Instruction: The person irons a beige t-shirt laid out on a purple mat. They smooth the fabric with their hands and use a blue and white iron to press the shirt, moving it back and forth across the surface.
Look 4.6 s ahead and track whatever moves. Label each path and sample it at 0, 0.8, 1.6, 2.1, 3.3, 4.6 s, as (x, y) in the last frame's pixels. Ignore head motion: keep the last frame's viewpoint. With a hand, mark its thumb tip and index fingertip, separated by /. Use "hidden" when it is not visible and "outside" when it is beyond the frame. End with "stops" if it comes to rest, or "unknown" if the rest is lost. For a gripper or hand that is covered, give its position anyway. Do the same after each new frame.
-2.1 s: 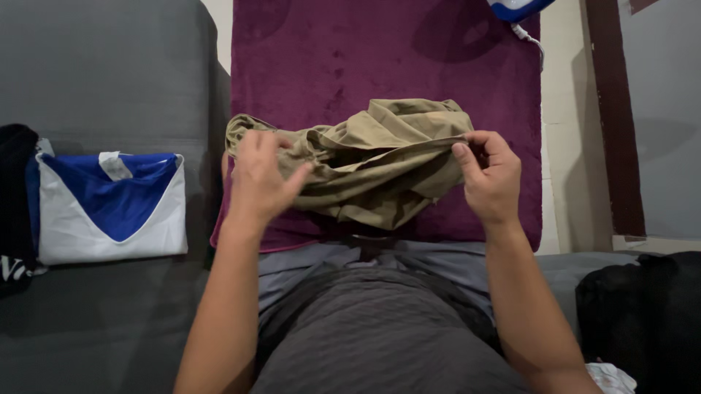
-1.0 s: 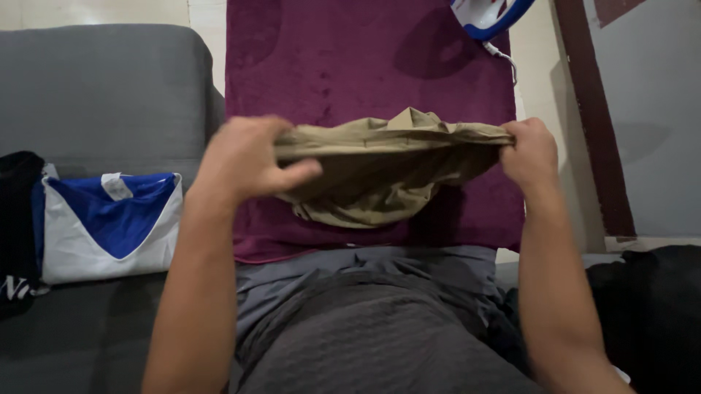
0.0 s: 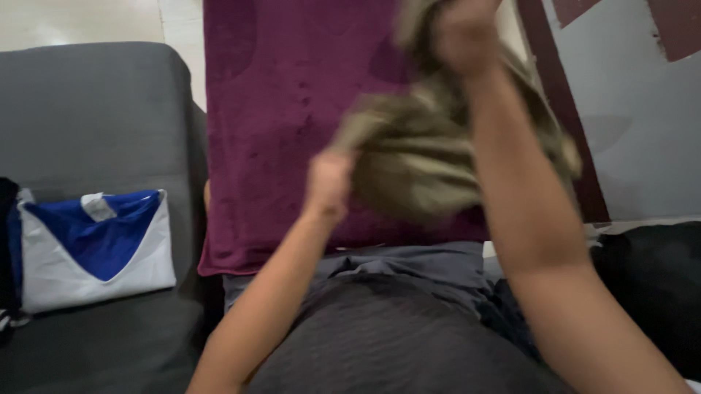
beige t-shirt: (444, 137) (328, 113) (326, 103) (326, 105) (329, 125) (305, 154)
left hand: (349, 156)/(357, 156) (229, 166)/(233, 162) (171, 117)/(169, 113) (213, 154)/(215, 158) (127, 136)/(141, 134) (182, 192)/(182, 202)
right hand: outside (399, 139)/(416, 139) (508, 57)/(491, 56) (427, 129)/(440, 116) (510, 147)/(503, 133) (264, 56)/outside

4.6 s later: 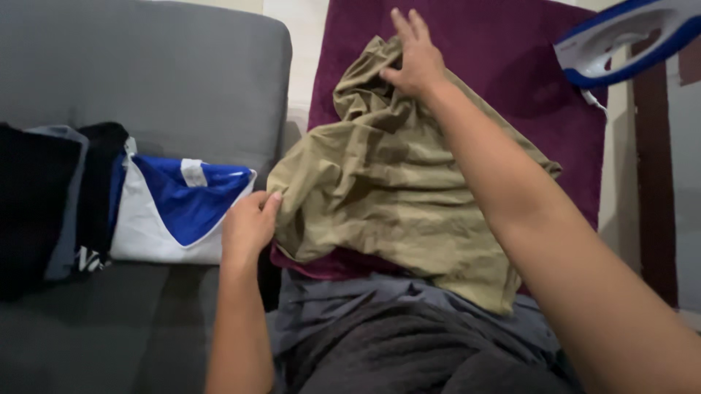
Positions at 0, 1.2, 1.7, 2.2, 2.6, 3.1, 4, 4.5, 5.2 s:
beige t-shirt: (400, 181) (478, 58) (443, 87) (446, 130) (440, 133) (446, 138) (447, 129) (467, 133) (443, 149)
right hand: (384, 74)/(398, 14) (596, 59)/(630, 30) (510, 171)/(525, 160) (541, 232)/(550, 231) (506, 241)/(517, 214) (548, 225)/(553, 225) (497, 236)/(519, 218) (625, 244)/(634, 226) (579, 289)/(568, 264)

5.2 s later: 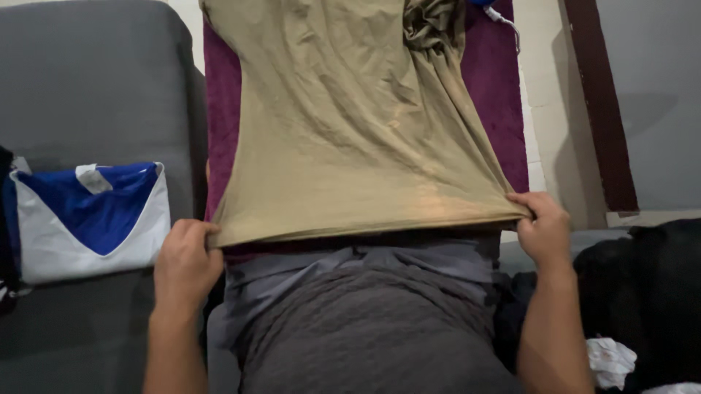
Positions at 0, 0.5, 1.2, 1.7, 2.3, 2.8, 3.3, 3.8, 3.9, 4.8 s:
beige t-shirt: (356, 104) (356, 107) (354, 92) (349, 91) (343, 109) (349, 121) stops
left hand: (212, 247)/(215, 229) (233, 96)/(227, 91) (212, 14)/(206, 27) (204, 15)/(189, 21) (243, 168)/(216, 158) (226, 200)/(210, 202) (231, 216)/(219, 222) (208, 207)/(208, 214) (207, 208)/(207, 215) (187, 210)/(185, 208)
right hand: (521, 218)/(507, 196) (485, 105)/(496, 96) (500, 17)/(496, 25) (497, 18)/(503, 13) (477, 162)/(488, 152) (495, 183)/(502, 188) (489, 188)/(503, 190) (497, 187)/(502, 188) (494, 187)/(499, 188) (517, 195)/(525, 180)

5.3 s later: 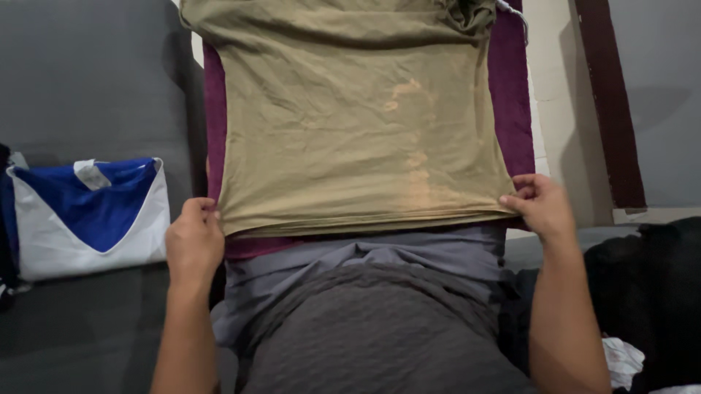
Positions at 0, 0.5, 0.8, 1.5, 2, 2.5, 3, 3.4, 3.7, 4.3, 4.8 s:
beige t-shirt: (357, 109) (353, 100) (355, 94) (346, 92) (347, 75) (348, 89) stops
blue and white iron: outside outside outside outside outside (506, 46) (392, 105) (450, 89) (361, 88) (290, 100) (271, 105)
left hand: (213, 212)/(207, 202) (223, 97)/(205, 95) (223, 47)/(212, 55) (217, 40)/(187, 38) (349, 67)/(336, 44) (322, 99)/(304, 74) (233, 62)/(214, 65) (229, 59)/(218, 61) (227, 62)/(219, 62) (234, 163)/(224, 145) (242, 192)/(229, 195)
right hand: (502, 199)/(513, 180) (496, 96)/(507, 91) (482, 36)/(490, 44) (487, 33)/(507, 21) outside (522, 61)/(539, 23) (402, 104)/(401, 70) (465, 86)/(474, 54) (375, 90)/(362, 57) (309, 93)/(285, 66) (292, 98)/(267, 71)

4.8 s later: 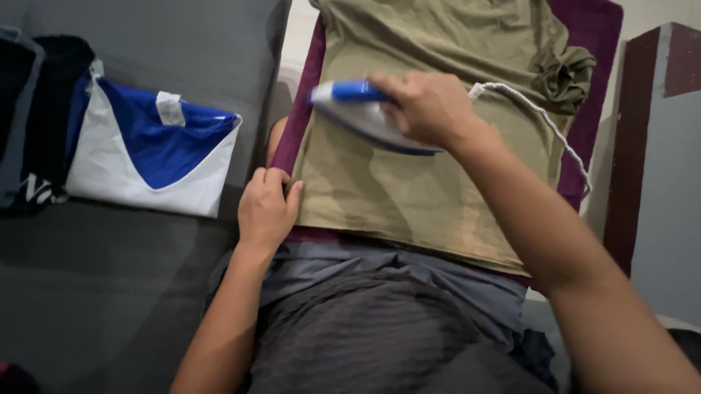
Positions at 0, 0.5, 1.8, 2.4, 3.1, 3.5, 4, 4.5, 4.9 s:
blue and white iron: (378, 116) (354, 156) (455, 221) (498, 187) (434, 165) (389, 140) (360, 133) (339, 164) (402, 196)
left hand: (299, 184)/(285, 183) (277, 203)/(275, 209) (358, 177)/(349, 140) (348, 220)/(346, 189) (269, 216)/(274, 201) (271, 201)/(264, 199) (272, 198)/(264, 193) (266, 196)/(260, 191) (265, 197)/(259, 188)
right hand: (386, 111)/(373, 78) (369, 161)/(346, 134) (474, 236)/(456, 207) (519, 190)/(532, 155) (448, 171)/(438, 137) (405, 142)/(389, 116) (376, 134)/(355, 107) (362, 168)/(340, 141) (420, 209)/(400, 182)

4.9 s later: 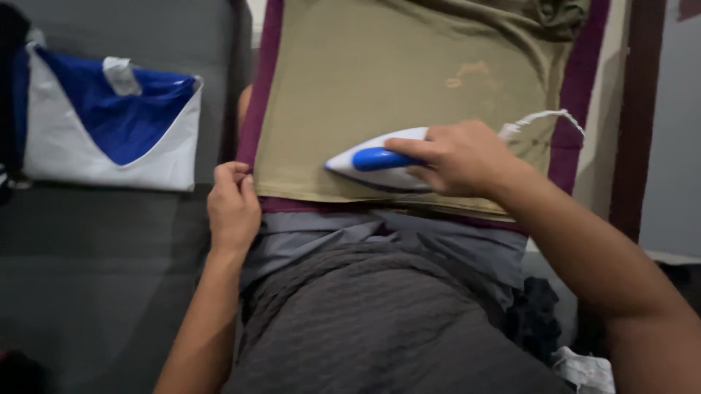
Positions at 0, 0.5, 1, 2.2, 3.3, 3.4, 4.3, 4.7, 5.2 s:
blue and white iron: (392, 161) (503, 163) (528, 118) (489, 181) (562, 127) (551, 129) (517, 111) (492, 64) (424, 53)
left hand: (247, 176)/(240, 167) (336, 180)/(338, 167) (468, 202)/(469, 193) (345, 153)/(330, 138) (404, 123)/(388, 64) (405, 126)/(387, 66) (396, 112)/(374, 52) (355, 101)/(322, 43) (325, 105)/(289, 51)
right hand: (412, 173)/(388, 145) (517, 172)/(518, 137) (539, 123)/(556, 86) (499, 196)/(478, 169) (576, 106)/(598, 80) (567, 115)/(586, 86) (529, 107)/(536, 67) (500, 58)/(502, 16) (440, 47)/(431, 6)

